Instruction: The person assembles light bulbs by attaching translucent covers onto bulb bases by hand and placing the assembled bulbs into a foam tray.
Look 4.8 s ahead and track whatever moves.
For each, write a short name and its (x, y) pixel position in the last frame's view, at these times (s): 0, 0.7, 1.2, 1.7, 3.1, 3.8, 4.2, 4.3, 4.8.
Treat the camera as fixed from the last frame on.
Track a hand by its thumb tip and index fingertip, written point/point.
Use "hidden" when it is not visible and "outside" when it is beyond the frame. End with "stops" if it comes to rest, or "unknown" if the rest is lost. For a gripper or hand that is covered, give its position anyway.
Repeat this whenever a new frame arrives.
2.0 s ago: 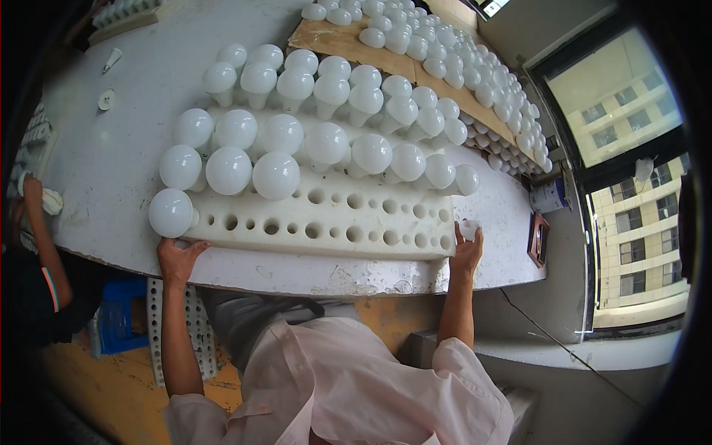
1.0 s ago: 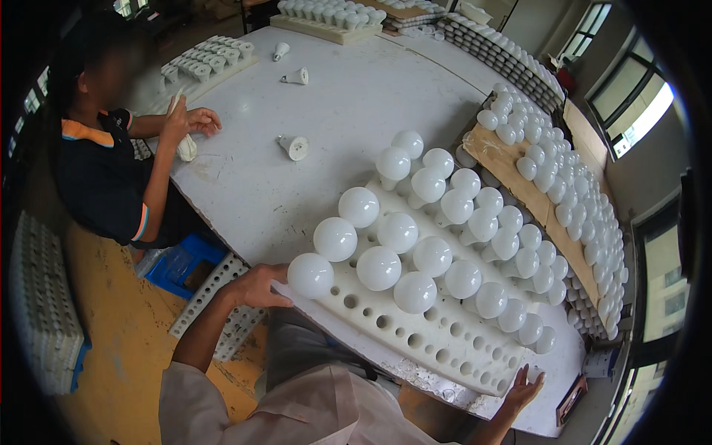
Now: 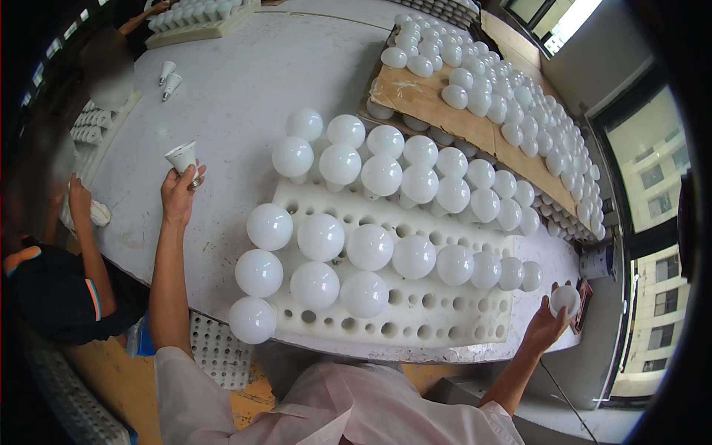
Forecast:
translucent bulb cover: (564, 300) (408, 362) (387, 363) (375, 362) (419, 302) (405, 305) stops
white LED bulb base: (184, 159) outside (342, 429) (335, 400) (386, 325) hidden hidden hidden hidden
translucent bulb cover: hidden hidden hidden hidden hidden (482, 108) (476, 93) (478, 96) (487, 114)
white LED bulb base: hidden hidden hidden hidden (144, 164) (144, 164) (144, 164) (144, 164) (141, 182)
left hand: (188, 168)/(190, 163) (354, 400)/(356, 360) (358, 392)/(356, 356) (359, 381)/(352, 354) (340, 365)/(341, 347) (268, 436)/(273, 404) (166, 223)/(156, 222) (164, 193)/(149, 206) (152, 181)/(140, 202)
right hand: (562, 306)/(574, 287) (401, 387)/(404, 333) (381, 385)/(372, 340) (370, 382)/(357, 335) (411, 315)/(417, 285) (474, 127)/(479, 99) (474, 104)/(480, 81) (474, 106)/(480, 84) (495, 122)/(496, 98)

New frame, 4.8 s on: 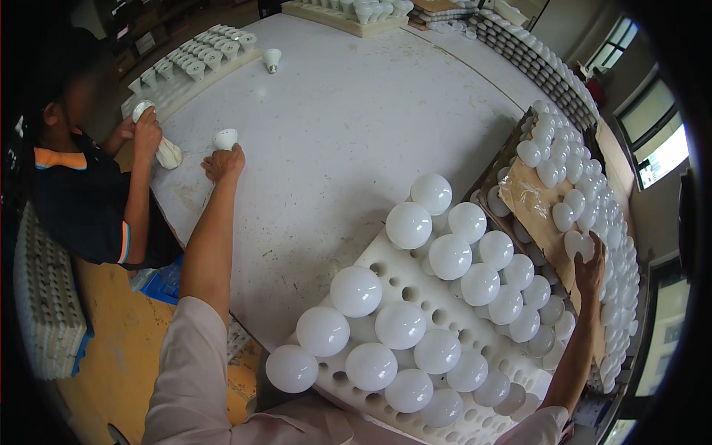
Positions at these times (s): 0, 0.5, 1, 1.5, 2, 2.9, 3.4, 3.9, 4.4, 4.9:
translucent bulb cover: (578, 245) (581, 338) (447, 444) (401, 437) (386, 432) outside (481, 437) (477, 418) (481, 424) (470, 413)
white LED bulb base: (226, 141) (175, 251) outside (362, 441) (356, 439) (351, 441) (458, 430) (459, 413) (464, 415) hidden
left hand: (238, 146)/(215, 159) (182, 248)/(188, 225) outside/(368, 426) outside/(370, 412) outside/(362, 414) outside/(355, 426) outside/(382, 425) (374, 437)/(380, 416) (374, 438)/(381, 418) (367, 434)/(374, 414)
right hand: (581, 255)/(592, 232) (571, 358)/(593, 304) outside/(458, 414) outside/(395, 413) outside/(379, 403) (359, 439)/(361, 435) (453, 433)/(498, 423) (459, 418)/(492, 412) (461, 423)/(489, 424) (479, 425)/(506, 417)

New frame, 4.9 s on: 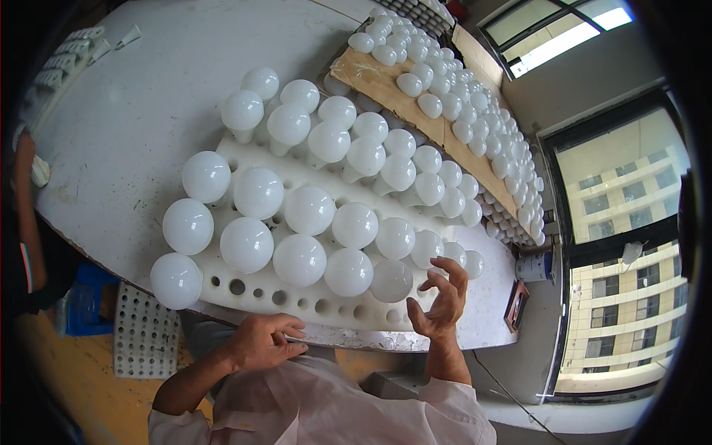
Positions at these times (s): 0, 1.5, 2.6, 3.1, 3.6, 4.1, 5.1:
translucent bulb cover: hidden (466, 207) (350, 343) (339, 342) (330, 351) (322, 358) (321, 362)
white LED bulb base: hidden (143, 118) (307, 348) (304, 343) (301, 347) (299, 344) (301, 353)
left hand: (303, 351)/(299, 328) (154, 128)/(143, 122) (316, 380)/(315, 339) (311, 374)/(310, 333) (320, 376)/(311, 338) (316, 365)/(303, 342) (315, 376)/(288, 355)
right hand: (411, 295)/(432, 271) (471, 229)/(474, 184) (343, 370)/(341, 323) (332, 369)/(323, 323) (322, 364)/(306, 331) (311, 363)/(298, 340) (305, 368)/(297, 347)

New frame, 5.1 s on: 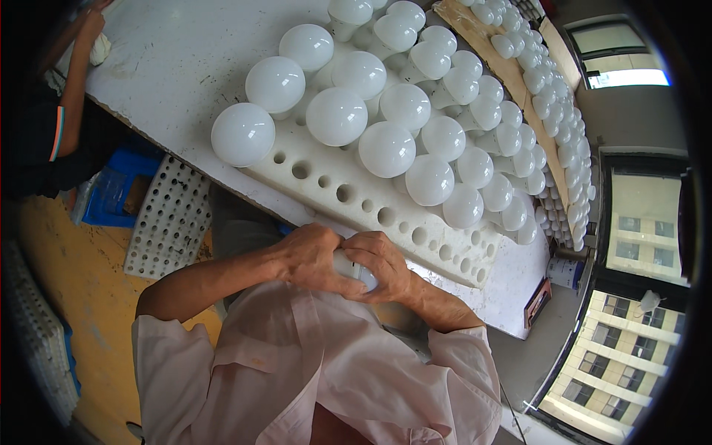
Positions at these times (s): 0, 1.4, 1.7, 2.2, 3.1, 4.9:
translucent bulb cover: (366, 277) (368, 237) (351, 192) (358, 148) stops
white LED bulb base: (345, 264) (333, 247) hidden hidden hidden hidden
translucent bulb cover: hidden hidden hidden hidden (542, 117) (512, 245)
white LED bulb base: hidden hidden hidden hidden (141, 6) (182, 142)
left hand: (355, 292)/(328, 264) (323, 206)/(354, 246) (314, 218)/(336, 232) (248, 198)/(252, 195) (257, 178)/(251, 162) (206, 199)/(220, 146)
right hand: (344, 282)/(348, 252) (344, 267)/(379, 210) (324, 218)/(362, 183) (386, 214)/(403, 182) (537, 125)/(552, 120) (504, 281)/(520, 211)

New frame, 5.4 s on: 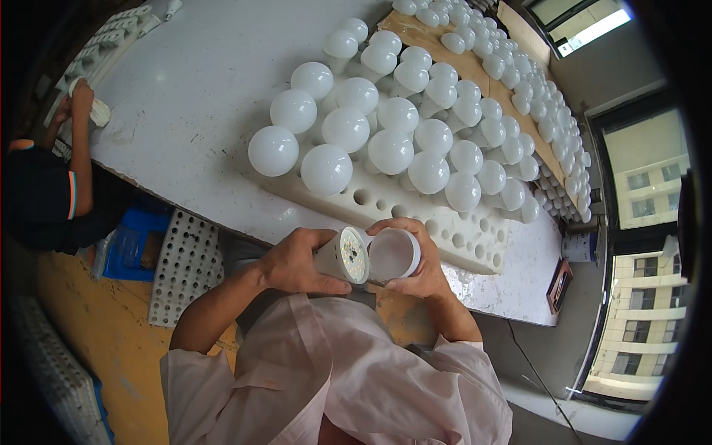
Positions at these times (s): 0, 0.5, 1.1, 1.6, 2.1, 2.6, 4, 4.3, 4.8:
translucent bulb cover: (393, 255) (380, 246) (356, 254) (350, 273) (367, 234) (522, 227) (478, 215) stops
white LED bulb base: (343, 256) (337, 246) (328, 248) (318, 256) (334, 238) (504, 207) hidden hidden hidden
left hand: (347, 293)/(351, 252) (342, 286)/(342, 249) (337, 284)/(329, 255) (339, 290)/(330, 269) (342, 225)/(348, 256) (341, 253)/(341, 242) (227, 189)/(217, 176) (239, 187)/(228, 172) (259, 202)/(248, 192)
right hand: (383, 290)/(386, 225) (369, 284)/(367, 223) (344, 284)/(340, 226) (333, 281)/(329, 269) (344, 266)/(363, 212) (491, 230)/(529, 216) (511, 255)/(507, 250) (558, 190)/(565, 187) (547, 125)/(556, 127)

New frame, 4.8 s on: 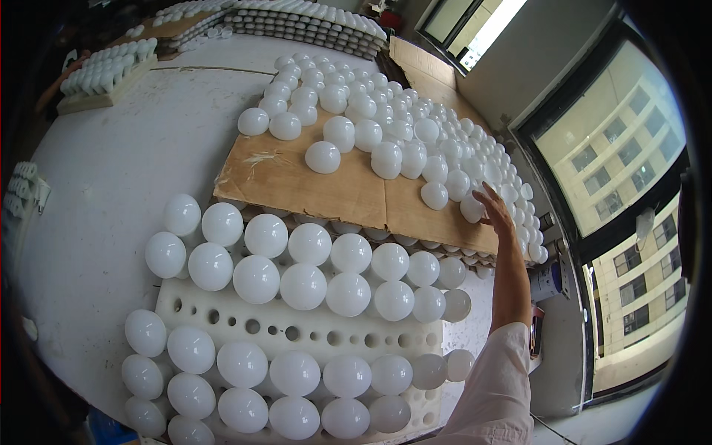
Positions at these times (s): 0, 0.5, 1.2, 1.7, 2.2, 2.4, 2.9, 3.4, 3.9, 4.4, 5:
translucent bulb cover: hidden hidden (518, 245) (504, 295) (487, 338) (480, 353) (501, 381) outside outside outside outside
white LED bulb base: hidden (48, 307) (48, 307) (68, 236) (73, 241) (60, 290) hidden outside outside outside outside
left hand: (191, 387)/(177, 378) (192, 395)/(180, 386) (123, 384)/(117, 371) (91, 243)/(72, 232) (89, 247)/(79, 244) (76, 283)/(81, 275) outside/(123, 427) outside outside outside outside
right hand: (471, 193)/(482, 183) (410, 173)/(417, 161) (512, 253)/(526, 238) (482, 339)/(484, 331) (464, 347)/(479, 331) (470, 354)/(485, 339) (502, 397)/(516, 354) outside outside/(311, 440) outside outside

